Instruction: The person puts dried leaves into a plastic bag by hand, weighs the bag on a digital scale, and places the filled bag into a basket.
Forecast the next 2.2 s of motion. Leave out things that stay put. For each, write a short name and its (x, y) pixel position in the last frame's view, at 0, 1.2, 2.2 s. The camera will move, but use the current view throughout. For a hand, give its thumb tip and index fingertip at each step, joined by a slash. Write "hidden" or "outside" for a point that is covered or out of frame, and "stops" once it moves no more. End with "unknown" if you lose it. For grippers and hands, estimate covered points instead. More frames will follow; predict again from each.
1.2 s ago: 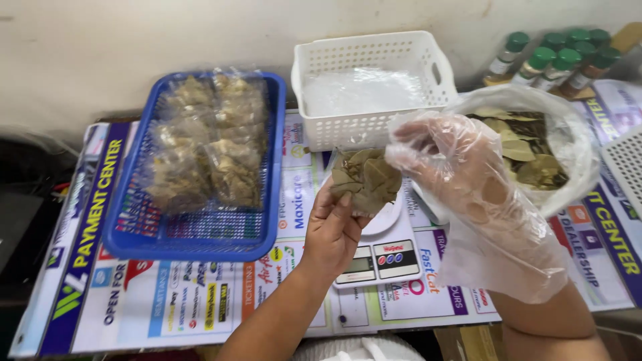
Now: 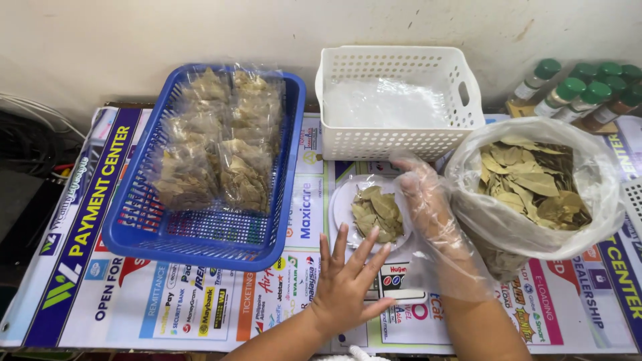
small clear bag of dried leaves: (377, 213) (241, 209) (237, 180)
left hand: (399, 299)/(389, 247) (266, 222)/(259, 194) (232, 229)/(241, 222)
right hand: (405, 174)/(394, 159) (254, 198)/(262, 199) (280, 148)/(283, 129)

